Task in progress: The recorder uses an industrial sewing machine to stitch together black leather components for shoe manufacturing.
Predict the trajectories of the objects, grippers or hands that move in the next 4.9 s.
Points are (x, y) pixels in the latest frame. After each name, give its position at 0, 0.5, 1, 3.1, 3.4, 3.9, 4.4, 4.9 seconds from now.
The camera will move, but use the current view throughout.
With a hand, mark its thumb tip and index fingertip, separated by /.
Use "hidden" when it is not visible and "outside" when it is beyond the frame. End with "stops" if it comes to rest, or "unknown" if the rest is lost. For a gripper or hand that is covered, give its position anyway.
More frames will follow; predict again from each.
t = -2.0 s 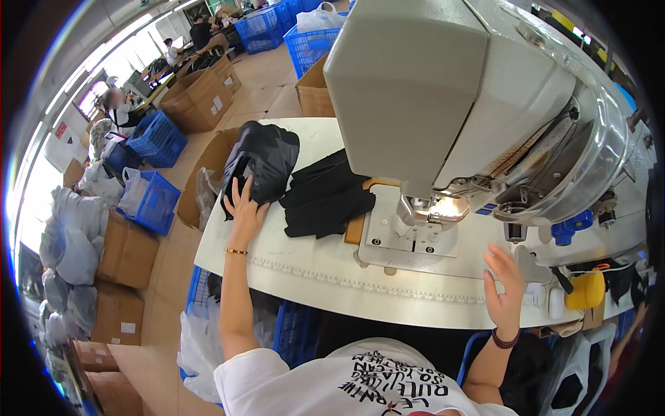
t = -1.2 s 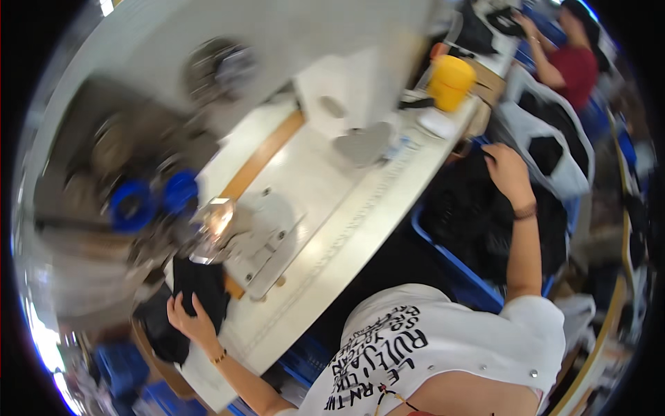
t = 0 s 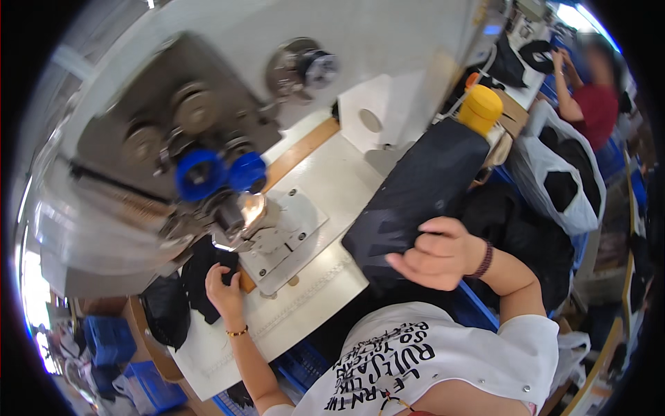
large black shoe upper: (416, 203) (267, 268) (255, 279) (285, 261) (287, 259) (283, 262) (282, 254) (280, 259)
small black leather piece: hidden (227, 275) (206, 300) (216, 308) (216, 311) (202, 311) stops
left hand: (236, 276)/(226, 272) (234, 274)/(221, 264) (211, 287)/(194, 271) (261, 265)/(253, 256) (259, 266)/(255, 252) (253, 258)/(248, 240) (251, 267)/(250, 245) (246, 261)/(246, 241)
right hand: (409, 256)/(402, 255) (292, 266)/(265, 272) (271, 309)/(261, 314) (299, 245)/(282, 242) (304, 238)/(277, 242) (301, 237)/(276, 237) (307, 231)/(268, 231) (304, 230)/(265, 228)

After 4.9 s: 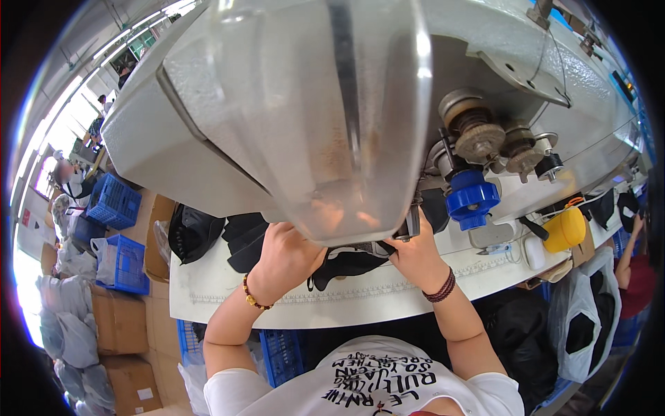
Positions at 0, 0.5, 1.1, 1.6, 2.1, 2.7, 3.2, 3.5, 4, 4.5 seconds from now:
large black shoe upper: (355, 258) (354, 255) (360, 254) (377, 252) (360, 249) (369, 263) (376, 250) (369, 256) (371, 247) (371, 258)
small black leather piece: (251, 255) (248, 261) (260, 267) (298, 264) (332, 260) (347, 276) (349, 272) (335, 266) (330, 241) (321, 248)
left hand: (321, 239)/(336, 222) (315, 237)/(328, 223) (323, 238)/(331, 226) (346, 240)/(341, 227) (328, 271)/(334, 238) (328, 269)/(340, 247) (335, 259)/(343, 243) (336, 267)/(344, 231) (338, 270)/(350, 247) (340, 274)/(350, 252)
right hand: (389, 245)/(361, 222) (383, 242)/(364, 230) (386, 231)/(370, 220) (389, 212)/(387, 194) (369, 263)/(370, 234) (371, 265)/(378, 257) (375, 256)/(379, 247) (372, 256)/(378, 224) (373, 259)/(373, 253) (376, 260)/(376, 260)

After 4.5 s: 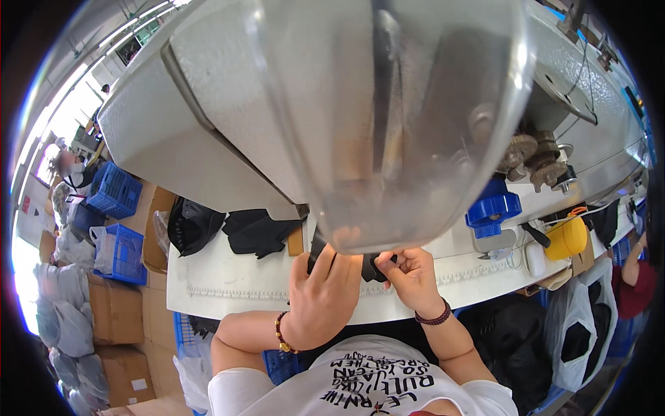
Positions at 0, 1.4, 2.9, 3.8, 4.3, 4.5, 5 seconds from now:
large black shoe upper: (374, 258) (379, 238) (385, 221) (373, 246) (371, 244) (370, 244) (364, 240)
small black leather piece: (324, 245) (317, 215) hidden hidden hidden hidden hidden
left hand: (343, 273)/(354, 251) (332, 245)/(339, 237) (331, 225)/(342, 208) (335, 227)/(338, 222) (334, 238)/(341, 224) (332, 233)/(335, 225) (335, 232)/(337, 221)
right hand: (379, 260)/(379, 260) (379, 235)/(370, 220) (395, 237)/(388, 224) (388, 240)/(377, 215) (387, 247)/(379, 230) (381, 250)/(379, 238) (369, 245)/(363, 228)

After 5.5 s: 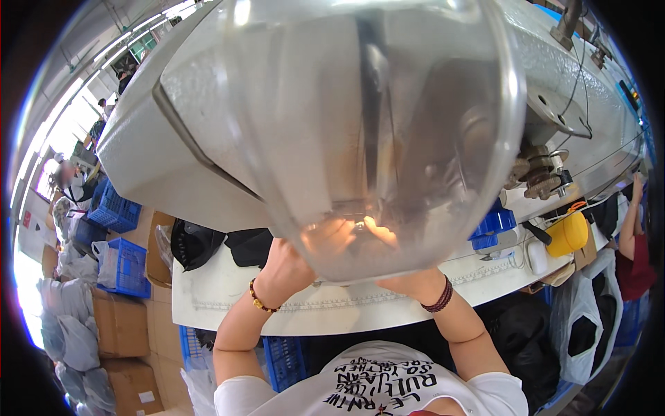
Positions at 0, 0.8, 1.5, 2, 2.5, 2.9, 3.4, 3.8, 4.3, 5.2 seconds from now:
large black shoe upper: (364, 250) (368, 239) (383, 234) (388, 241) (377, 244) (364, 249) (386, 240) (389, 242) (383, 249) (387, 243)
small black leather piece: hidden hidden hidden hidden (282, 246) (323, 291) (360, 303) (369, 301) (349, 298) (367, 302)
left hand: (338, 243)/(339, 231) (328, 230)/(322, 215) (327, 239)/(334, 230) (331, 241)/(343, 231) (302, 241)/(290, 229) (336, 252)/(339, 232) (365, 268)/(350, 249) (358, 257)/(355, 247) (334, 263)/(340, 257) (336, 270)/(339, 264)

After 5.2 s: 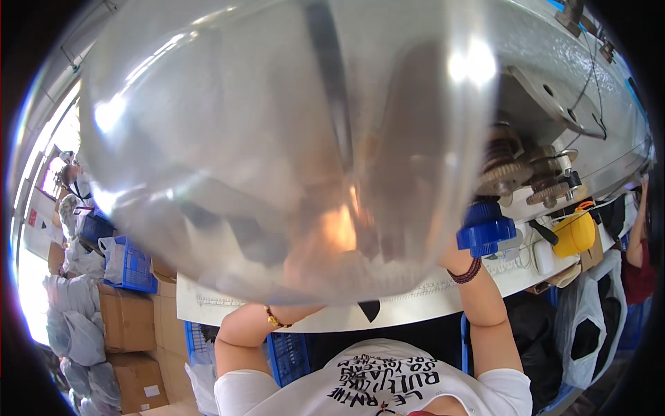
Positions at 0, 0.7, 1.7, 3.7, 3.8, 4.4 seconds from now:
large black shoe upper: (390, 241) (383, 247) (369, 240) (377, 243) stops
small black leather piece: (368, 302) (331, 286) hidden hidden hidden hidden
left hand: (337, 269)/(340, 262) (325, 247)/(343, 233) (343, 253)/(346, 247) (334, 244)/(338, 237) stops
right hand: (391, 243)/(384, 219) (383, 242)/(370, 228) (366, 272)/(360, 268) (378, 236)/(372, 225) (378, 237)/(372, 226) (384, 240)/(369, 217)

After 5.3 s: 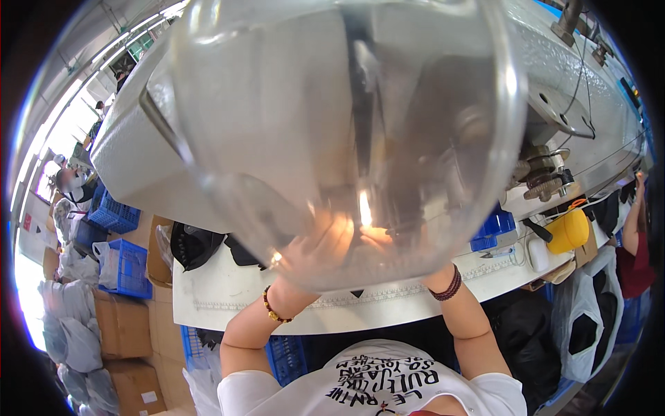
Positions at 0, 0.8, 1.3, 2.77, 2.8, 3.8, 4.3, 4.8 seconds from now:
large black shoe upper: (379, 252) (384, 239) (361, 238) (386, 239) (386, 239) (389, 224) (382, 226) (385, 239)
small black leather piece: (359, 281) (371, 265) (343, 251) hidden hidden hidden hidden hidden
left hand: (337, 251)/(344, 233) (338, 246)/(345, 236) (334, 260)/(338, 227) (343, 268)/(345, 267) (344, 269)/(346, 269) (362, 259)/(360, 263) (353, 253)/(354, 243) (357, 251)/(356, 247)
right hand: (372, 248)/(367, 229) (378, 230)/(382, 205) (389, 244)/(372, 224) (393, 235)/(383, 222) (394, 234)/(384, 222) (395, 222)/(391, 205) (398, 241)/(393, 224) (378, 262)/(373, 253)

